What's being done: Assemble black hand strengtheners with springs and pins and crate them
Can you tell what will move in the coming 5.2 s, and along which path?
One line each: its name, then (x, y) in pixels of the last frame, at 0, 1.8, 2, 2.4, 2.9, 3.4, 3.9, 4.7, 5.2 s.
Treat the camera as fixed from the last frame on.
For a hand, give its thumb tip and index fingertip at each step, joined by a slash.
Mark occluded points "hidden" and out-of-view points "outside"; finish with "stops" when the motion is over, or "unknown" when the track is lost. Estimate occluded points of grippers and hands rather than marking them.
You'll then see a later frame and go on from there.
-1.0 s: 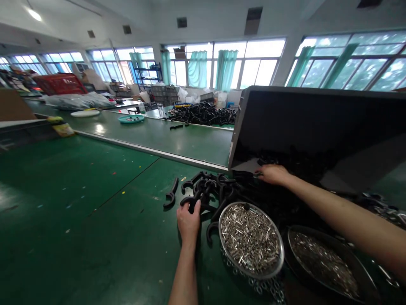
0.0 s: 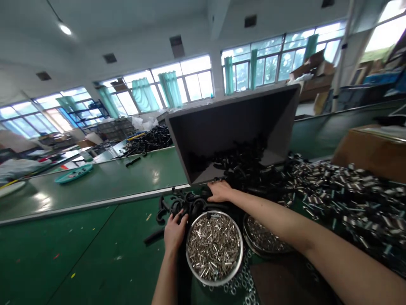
black strengthener handle with spring slot: (177, 213) outside outside outside outside outside outside outside outside
left hand: (185, 215)/(181, 214) outside outside outside outside outside outside outside outside
right hand: (208, 195)/(208, 188) (327, 211)/(331, 198) (400, 238)/(385, 222) outside outside outside (354, 248)/(374, 236) outside/(338, 287) outside/(382, 247)

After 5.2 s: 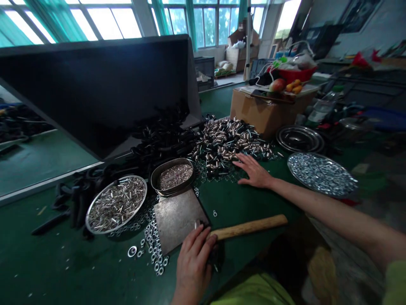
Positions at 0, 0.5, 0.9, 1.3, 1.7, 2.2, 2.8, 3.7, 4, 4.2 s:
wooden-handled hammer: (244, 228) (244, 228) (241, 229) (251, 221) (259, 197) (249, 198) stops
black strengthener handle with spring slot: (213, 253) (213, 252) (211, 252) (206, 259) (195, 255) (194, 255) (187, 261) (143, 271) (108, 272) (132, 252)
steel spring with adjusting screw: hidden hidden hidden hidden hidden hidden hidden (228, 147) (227, 150) (223, 157)
left hand: (200, 254)/(216, 235) (202, 251)/(216, 235) (206, 249)/(216, 235) (204, 249)/(210, 241) (200, 243)/(201, 238) (198, 242)/(199, 240) (194, 246)/(194, 243) (149, 249)/(151, 249) (115, 263)/(118, 254) (128, 256)/(137, 245)
right hand: (235, 182)/(230, 162) (220, 165)/(215, 155) (225, 226)/(218, 210) (241, 230)/(236, 222) (235, 190)/(230, 187) (210, 204)/(210, 206) (233, 165)/(230, 159) (225, 149)/(226, 146) (222, 148)/(228, 153) unknown

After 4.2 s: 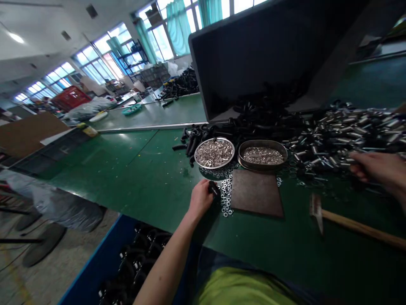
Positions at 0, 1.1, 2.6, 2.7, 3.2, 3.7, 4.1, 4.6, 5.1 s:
black strengthener handle with spring slot: (214, 189) (228, 204) (252, 227) (251, 216) (255, 219) (251, 214) (246, 215) (248, 209) (247, 206)
steel spring with adjusting screw: (346, 164) (255, 203) (261, 203) (257, 197) (258, 193) (256, 195) (248, 190) (240, 190) (236, 188)
left hand: (211, 190)/(217, 188) (250, 207)/(244, 202) (269, 219)/(263, 219) (261, 210)/(263, 213) (249, 189)/(265, 212) (257, 199)/(260, 213) (239, 188)/(257, 206) (244, 194)/(247, 198) (243, 193)/(245, 195)

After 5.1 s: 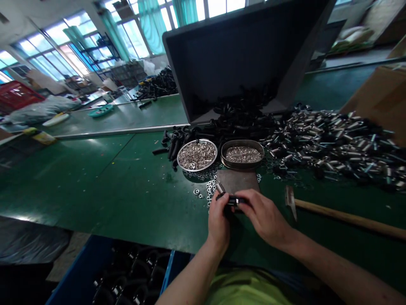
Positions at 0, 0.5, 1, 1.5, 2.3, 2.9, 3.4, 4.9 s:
black strengthener handle with spring slot: (232, 206) (235, 204) (223, 197) (234, 198) (232, 199) (236, 199) (230, 191) (232, 185)
steel spring with adjusting screw: (220, 189) (223, 186) (224, 184) (237, 187) (238, 186) (239, 185) (237, 183) (235, 173)
small steel pin: hidden hidden hidden (202, 157) (228, 188) hidden hidden hidden
small steel rivet: hidden hidden hidden hidden hidden (237, 156) (242, 152) (238, 177)
left hand: (226, 193)/(229, 195) (229, 193)/(231, 194) (234, 201)/(218, 190) (244, 209)/(231, 191) (239, 206)/(231, 194) (240, 208)/(237, 185) (241, 195)/(230, 178) (233, 185)/(233, 176)
right hand: (241, 201)/(234, 195) (237, 204)/(235, 196) (217, 173)/(221, 180) (201, 159)/(201, 160) (234, 192)/(230, 194) (241, 161)/(238, 159) (243, 153)/(243, 153) (240, 180)/(239, 182)

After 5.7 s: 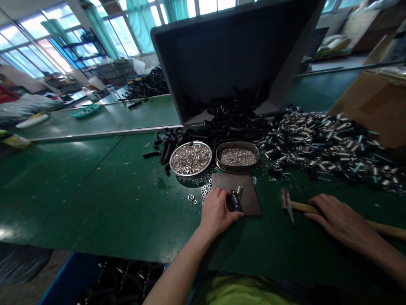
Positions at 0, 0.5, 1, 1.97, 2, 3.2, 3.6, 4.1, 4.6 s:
wooden-handled hammer: (346, 219) (303, 213) (327, 224) hidden hidden (332, 231) stops
black strengthener handle with spring slot: (233, 202) (233, 204) (233, 199) (245, 205) (245, 205) (248, 225) (242, 221) (243, 232) (236, 217)
black hooked strengthener handle: hidden hidden hidden (155, 152) (154, 152) (220, 216) (222, 215) (222, 217) (217, 208)
steel spring with adjusting screw: (239, 191) (238, 193) (239, 190) (242, 190) (242, 190) (236, 197) (233, 200) (234, 204) (231, 192)
left hand: (242, 215)/(233, 196) (242, 215)/(232, 197) (242, 214)/(231, 195) (162, 144)/(161, 145) (162, 144)/(160, 145) (242, 216)/(231, 199) (243, 225)/(222, 185) (240, 227)/(228, 193) (197, 166)/(195, 165)
right hand: (306, 212)/(310, 210) (258, 195)/(248, 192) (282, 205)/(275, 195) (240, 198)/(236, 198) (240, 198)/(236, 198) (243, 220)/(236, 209) (227, 206)/(226, 212) (228, 207)/(229, 208) (207, 164)/(208, 166)

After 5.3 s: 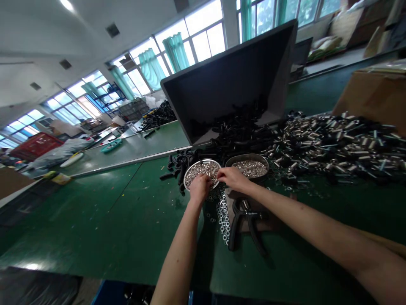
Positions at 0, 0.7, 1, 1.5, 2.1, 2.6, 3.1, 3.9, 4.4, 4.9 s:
wooden-handled hammer: (349, 233) (359, 234) (363, 234) (369, 235) (310, 224) (371, 236) (363, 228) (363, 228) (363, 228) hidden
black strengthener handle with spring slot: (255, 231) (255, 231) (255, 231) (255, 230) (255, 229) (252, 207) (233, 216) stops
black hooked strengthener handle: (234, 224) (234, 224) (234, 224) (235, 221) (233, 221) (244, 220) (254, 223) stops
small steel pin: (218, 176) (235, 187) (239, 192) hidden hidden hidden hidden hidden hidden hidden
small steel pin: hidden (208, 177) (225, 191) (242, 202) hidden hidden hidden hidden hidden hidden
small steel rivet: hidden hidden hidden hidden hidden hidden hidden (249, 167) (250, 173) (249, 195)
small steel rivet: hidden hidden hidden hidden hidden hidden hidden hidden (242, 166) (237, 188)
left hand: (211, 182)/(211, 182) (209, 179)/(211, 178) (226, 193)/(225, 193) (240, 212)/(245, 207) (239, 225)/(232, 211) (237, 220)/(242, 207) (260, 234)/(252, 218) (241, 172)/(240, 171) (242, 170)/(243, 167) (239, 187)/(235, 189)
right hand: (219, 179)/(217, 180) (246, 197)/(237, 194) (246, 200)/(240, 196) (319, 219)/(324, 219) (268, 214)/(257, 206) (316, 215)/(310, 207) (255, 170)/(253, 169) (247, 172)/(249, 170) (252, 175)/(250, 174) (251, 195)/(250, 197)

